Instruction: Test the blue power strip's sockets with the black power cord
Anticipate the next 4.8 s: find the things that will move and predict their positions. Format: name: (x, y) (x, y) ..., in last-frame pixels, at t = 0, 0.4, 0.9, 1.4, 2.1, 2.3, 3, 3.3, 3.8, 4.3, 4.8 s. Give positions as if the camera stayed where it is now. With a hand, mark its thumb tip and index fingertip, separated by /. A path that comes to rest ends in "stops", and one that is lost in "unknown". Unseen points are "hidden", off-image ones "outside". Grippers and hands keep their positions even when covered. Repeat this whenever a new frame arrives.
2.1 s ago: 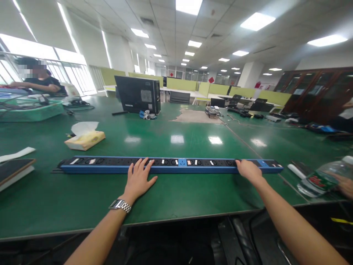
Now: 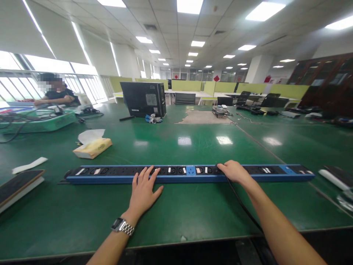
black power cord with plug: (220, 168) (220, 168) (220, 171) (195, 174) (192, 174) (192, 176) (152, 173) (159, 176) (163, 174) (191, 173) (192, 173)
left hand: (160, 185)/(159, 169) (169, 178)/(162, 165) (171, 182)/(162, 168) (171, 184)/(161, 170) (172, 184)/(164, 173) (184, 190)/(183, 189) (154, 169)/(154, 180) (161, 171)/(161, 184) (165, 171)/(164, 186) (194, 167)/(195, 182) (194, 168)/(192, 188)
right hand: (218, 164)/(223, 175) (219, 165)/(224, 174) (218, 169)/(224, 177) (197, 170)/(203, 181) (189, 168)/(196, 178) (201, 160)/(206, 168) (192, 186)/(193, 175) (178, 226)/(177, 217) (205, 208)/(204, 205) (208, 206)/(206, 207) (194, 177)/(191, 188)

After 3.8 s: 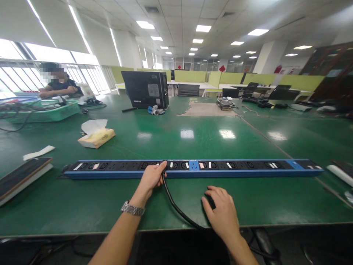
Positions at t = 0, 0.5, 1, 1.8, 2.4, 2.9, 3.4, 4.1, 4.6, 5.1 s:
black power cord with plug: (164, 166) (193, 165) (194, 165) (220, 149) (227, 163) (223, 165) (227, 143) (265, 164) (262, 164) hidden
left hand: (167, 162)/(165, 177) (196, 159)/(197, 174) (196, 160)/(193, 179) (187, 158)/(183, 162) stops
right hand: (206, 199)/(205, 196) (210, 197)/(207, 198) (195, 169)/(193, 179) (223, 156)/(221, 163) (229, 166)/(235, 175) (226, 171)/(233, 175) (231, 150)/(234, 157) (267, 161)/(273, 169) (262, 165)/(271, 174) unknown

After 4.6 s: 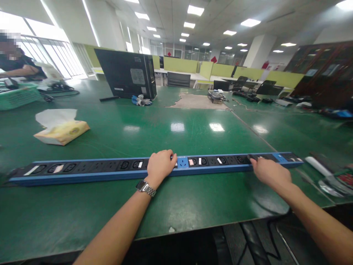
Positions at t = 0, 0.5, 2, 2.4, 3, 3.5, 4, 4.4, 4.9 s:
black power cord with plug: (251, 158) hidden (202, 151) (184, 159) (182, 144) (146, 163) (177, 158) (183, 161) (183, 157)
left hand: (175, 154)/(172, 159) (176, 154)/(172, 160) (162, 143)/(166, 148) (156, 143)/(160, 148) (184, 154)/(189, 164) (148, 160)/(148, 176) (177, 157)/(179, 177) (186, 158)/(187, 175) (169, 154)/(168, 155)

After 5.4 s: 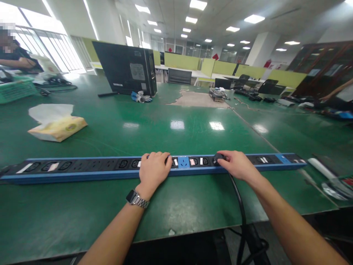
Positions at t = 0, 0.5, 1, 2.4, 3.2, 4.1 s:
black power cord with plug: (218, 158) (246, 140) (253, 159) (219, 159) (218, 161) (183, 161)
left hand: (171, 158)/(170, 158) (171, 157)/(170, 158) (171, 157)/(169, 157) (171, 157)/(170, 157) (224, 164)/(228, 170) (188, 159)/(190, 173)
right hand: (220, 160)/(216, 156) (242, 146)/(241, 139) (255, 161)/(251, 154) (217, 159)/(217, 157) (219, 149)/(220, 157) (223, 151)/(224, 155)

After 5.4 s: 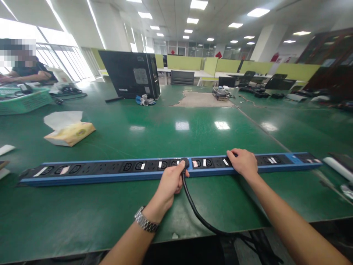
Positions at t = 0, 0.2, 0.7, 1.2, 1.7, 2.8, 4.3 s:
black power cord with plug: (184, 163) (185, 162) (188, 161) (223, 159) (220, 159) hidden (289, 157)
left hand: (184, 159)/(187, 175) (187, 159)/(190, 174) (173, 152)/(172, 153) (177, 155)/(173, 160) stops
right hand: (228, 150)/(229, 154) (228, 150)/(229, 154) (191, 161)/(191, 154) (225, 159)/(220, 153) (221, 161)/(216, 153) unknown

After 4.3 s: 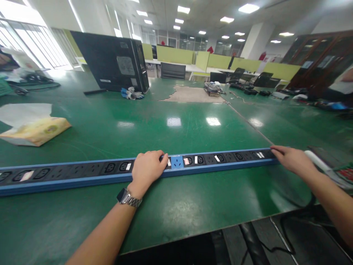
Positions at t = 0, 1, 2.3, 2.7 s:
black power cord with plug: (275, 152) (241, 150) (179, 158) (175, 156)
left hand: (167, 154)/(163, 160) (168, 154)/(162, 161) (156, 151)/(162, 151) (184, 156)/(191, 167)
right hand: (273, 151)/(272, 148) (241, 147)/(240, 148) (177, 155)/(178, 156) (186, 144)/(190, 150)

